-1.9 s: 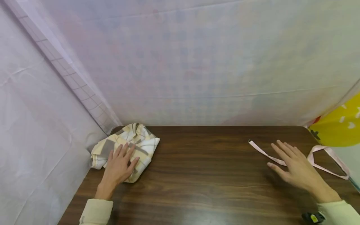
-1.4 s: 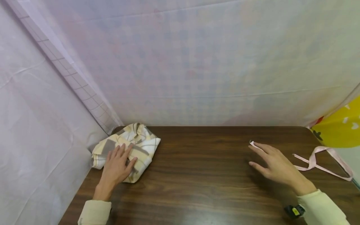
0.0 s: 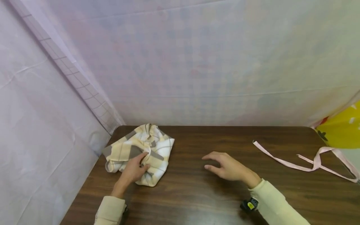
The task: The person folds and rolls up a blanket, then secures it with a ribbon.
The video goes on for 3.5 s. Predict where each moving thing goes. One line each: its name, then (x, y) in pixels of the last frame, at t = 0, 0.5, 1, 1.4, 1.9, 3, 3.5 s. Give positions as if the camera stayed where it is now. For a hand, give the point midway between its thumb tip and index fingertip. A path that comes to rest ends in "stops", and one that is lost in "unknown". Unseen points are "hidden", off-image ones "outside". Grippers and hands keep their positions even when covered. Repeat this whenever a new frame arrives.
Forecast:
yellow, white and grey checked blanket: (142, 153) (157, 155) (175, 157) (189, 160) (194, 160) (206, 161) hidden
left hand: (155, 157) (170, 160) (190, 163) (204, 169) (208, 171) (184, 156) unknown
right hand: (208, 161) (202, 163) (197, 158) (199, 152) (202, 155) (244, 126) unknown

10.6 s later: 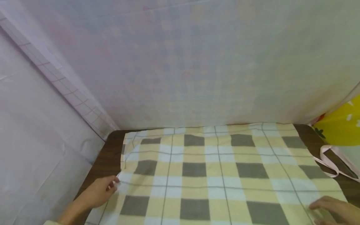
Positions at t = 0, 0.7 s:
left hand: (126, 186) (140, 165)
right hand: (312, 212) (286, 200)

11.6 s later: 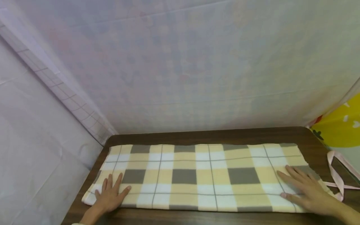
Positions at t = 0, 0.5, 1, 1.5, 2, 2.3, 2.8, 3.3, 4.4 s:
yellow, white and grey checked blanket: (204, 176) (204, 176) (205, 176) (205, 176) (205, 176) (205, 176) (205, 176) (206, 177) (213, 169)
left hand: (132, 177) (133, 177) (135, 176) (202, 181) (254, 193) (275, 199) (287, 197) (283, 195) (287, 173)
right hand: (283, 181) (285, 181) (286, 182) (297, 160) (304, 150) (301, 145) (300, 143) (298, 151) unknown

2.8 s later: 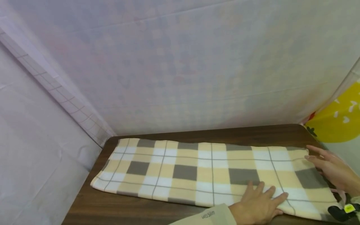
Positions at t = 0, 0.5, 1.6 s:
yellow, white and grey checked blanket: (206, 174) (206, 175) (212, 167)
left hand: (288, 202) (283, 199) (285, 175)
right hand: (308, 148) (304, 156) unknown

